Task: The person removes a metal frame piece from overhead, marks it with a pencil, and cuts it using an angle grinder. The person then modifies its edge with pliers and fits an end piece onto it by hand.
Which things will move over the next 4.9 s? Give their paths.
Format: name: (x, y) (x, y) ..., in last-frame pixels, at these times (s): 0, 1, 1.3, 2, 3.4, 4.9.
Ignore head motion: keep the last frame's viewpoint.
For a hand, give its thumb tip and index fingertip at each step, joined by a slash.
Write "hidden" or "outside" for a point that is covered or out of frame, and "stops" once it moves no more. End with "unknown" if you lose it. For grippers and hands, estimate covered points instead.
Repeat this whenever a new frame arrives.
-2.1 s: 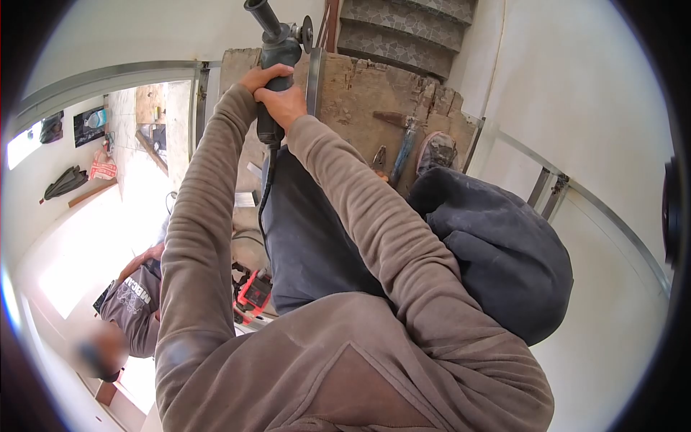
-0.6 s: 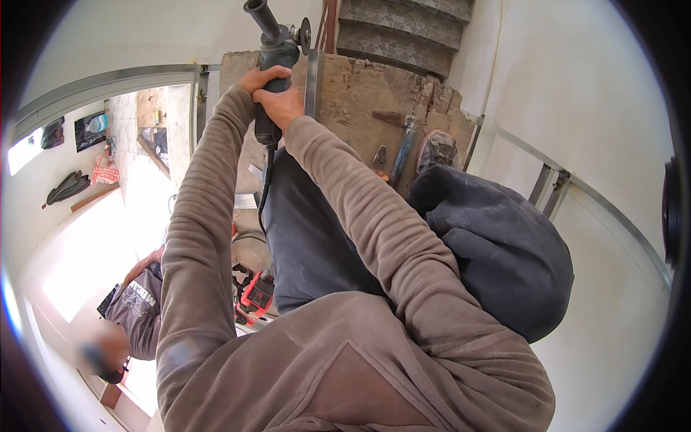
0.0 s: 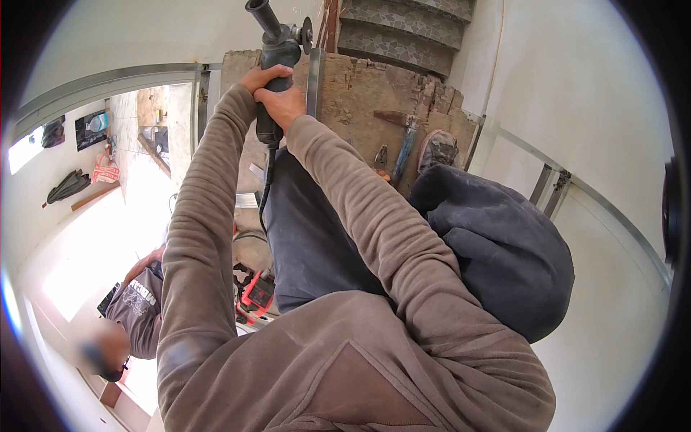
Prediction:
dark gray angle grinder: (276, 67) (277, 66) (277, 66) (276, 66) (288, 69) (292, 68)
right hand: (256, 96)/(270, 91) (258, 94)/(272, 92) (257, 94)/(270, 92) (256, 96)/(271, 88) (269, 94)/(281, 93) (274, 94)/(282, 90)

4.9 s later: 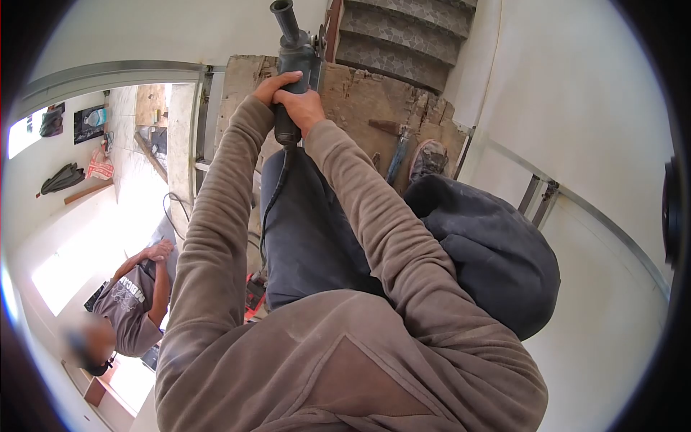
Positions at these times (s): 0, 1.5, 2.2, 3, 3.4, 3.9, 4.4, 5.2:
dark gray angle grinder: (295, 73) (292, 74) (213, 125) (181, 158) (155, 198) (152, 220) (157, 220) (128, 255)
orange-handled pliers: (375, 164) (375, 164) (375, 164) (375, 164) (375, 164) (375, 164) (374, 167) (420, 115)
left hand: (296, 73)/(302, 80) (294, 75)/(298, 83) (209, 119)/(235, 113) (219, 164)/(206, 160) (169, 197)/(172, 204) (171, 219)/(170, 225) (176, 223)/(170, 229) (172, 209)/(158, 213)
right hand: (276, 96)/(284, 94) (274, 96)/(278, 99) (218, 161)/(223, 142) (211, 217)/(212, 182) (358, 96)/(367, 97) (360, 179)/(385, 159) (349, 168)/(366, 160) (353, 126)/(351, 85)

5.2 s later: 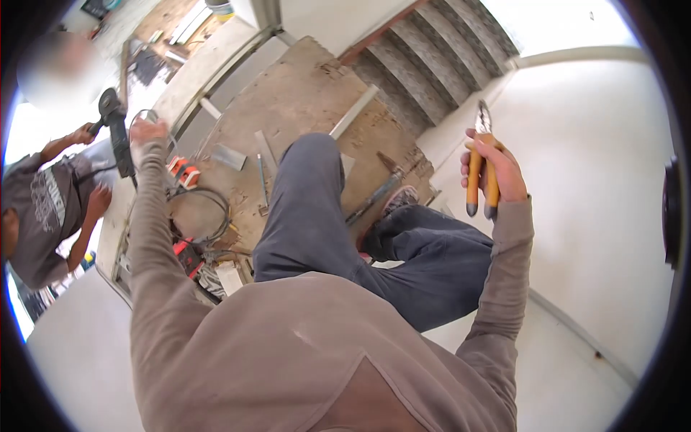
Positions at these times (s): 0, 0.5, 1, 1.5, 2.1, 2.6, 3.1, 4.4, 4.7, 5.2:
long rectangular metal tube: (352, 114) (353, 106) (302, 81) (303, 72) (305, 62) (305, 37) (281, 52) (276, 47) (282, 44) (295, 54)
orange-handled pliers: (484, 157) (499, 138) (456, 123) (431, 160) (424, 168) (421, 182) (392, 181) stops
left hand: (159, 121)/(141, 115) (344, 128)/(336, 116) (298, 91)/(312, 67) (278, 76)/(301, 64) (271, 58)/(306, 45) (230, 19)/outside (280, 16)/(256, 8) (274, 14)/(252, 9) (263, 9)/outside (296, 10)/outside
right hand: (481, 145)/(471, 128) (489, 155)/(497, 134) (453, 150)/(449, 135) (443, 206)/(429, 185) (430, 208)/(426, 198) (425, 227)/(420, 212) (394, 223)/(393, 211) (387, 220)/(386, 208) (379, 211)/(376, 193) (384, 211)/(380, 194)

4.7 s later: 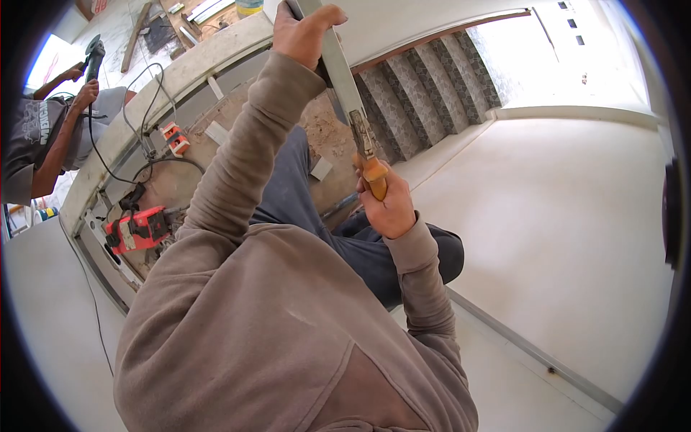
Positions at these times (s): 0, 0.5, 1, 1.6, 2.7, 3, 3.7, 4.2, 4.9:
long rectangular metal tube: (325, 41) (336, 50) (338, 55) (330, 46) (347, 44) (344, 44) (320, 51) (265, 45) (261, 70)
orange-handled pliers: (373, 168) (377, 171) (380, 172) (380, 167) (367, 164) (373, 164) (373, 166) (372, 143) (350, 168)
left hand: (327, 11)/outside (353, 20)/(338, 6) (352, 36)/(347, 33) (344, 23)/(333, 15) outside (360, 2)/(347, 7) (323, 9)/(320, 17) (270, 18)/(267, 27) (263, 43)/(258, 49)
right hand: (362, 188)/(363, 173) (366, 190)/(365, 174) (369, 186)/(368, 171) (368, 187)/(360, 156) (360, 181)/(354, 162) (362, 188)/(355, 157) (360, 185)/(353, 166) (359, 159)/(361, 161) (309, 168)/(325, 167)

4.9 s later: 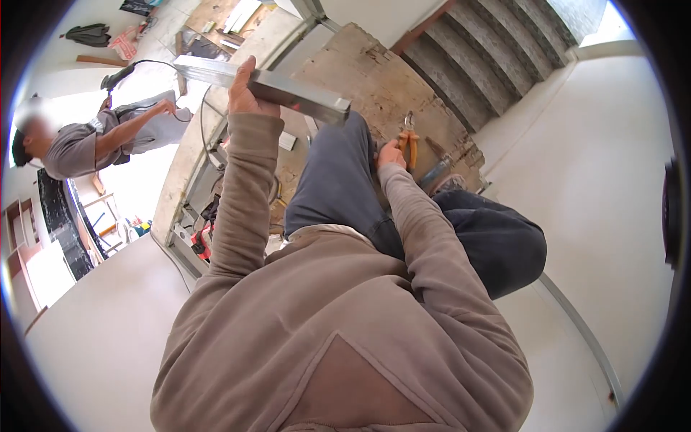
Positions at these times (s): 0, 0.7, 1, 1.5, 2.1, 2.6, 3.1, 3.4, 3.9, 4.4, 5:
long rectangular metal tube: (262, 84) (235, 59) (224, 63) (233, 55) (209, 68) (184, 84) (205, 74) (225, 91) (214, 121) (187, 132) (213, 88)
orange-handled pliers: (408, 138) (408, 138) (408, 138) (408, 138) (408, 138) (408, 138) (408, 138) (408, 138) (408, 143) (406, 141) (413, 101)
short metal end piece: (378, 154) (439, 121) (421, 144) (432, 125) (413, 130) (372, 156) (379, 125) (392, 122) (384, 154) stops
left hand: (250, 60)/(249, 66) (196, 47)/(202, 35) (180, 47)/(191, 30) (182, 39)/(197, 24) (158, 79)/(160, 48) (141, 100)/(132, 67) (160, 84)/(171, 55) (188, 89)/(195, 75) (180, 107)/(189, 98) (146, 119)/(164, 110) (178, 77)/(185, 65)
right hand: (376, 152)/(394, 148) (427, 107)/(445, 68) (410, 117)/(429, 68) (411, 109)/(425, 76) (399, 121)/(418, 86) (379, 132)/(396, 101) (380, 124)/(394, 90) (388, 123)/(407, 114) (397, 150)/(412, 143) (394, 140)/(409, 140) (406, 104)/(403, 104)

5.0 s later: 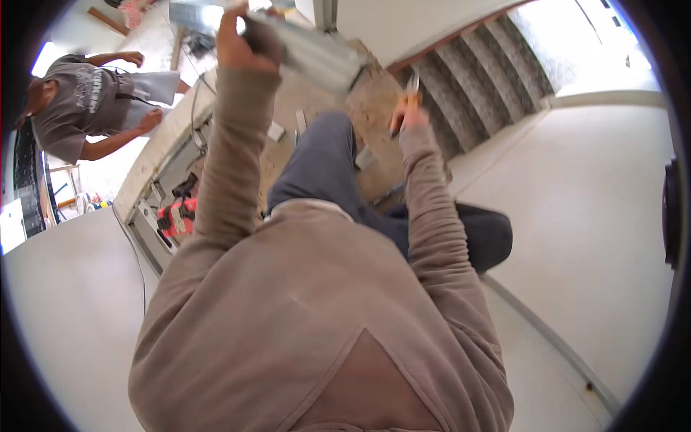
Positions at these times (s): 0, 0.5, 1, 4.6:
long rectangular metal tube: (270, 38) (350, 48) (357, 59) (379, 65)
orange-handled pliers: (411, 103) (422, 123) (423, 124) (412, 131)
left hand: (249, 16)/(255, 11) outside outside outside
right hand: (398, 111)/(394, 111) (432, 184)/(416, 161) (436, 181)/(433, 174) (396, 163)/(386, 133)

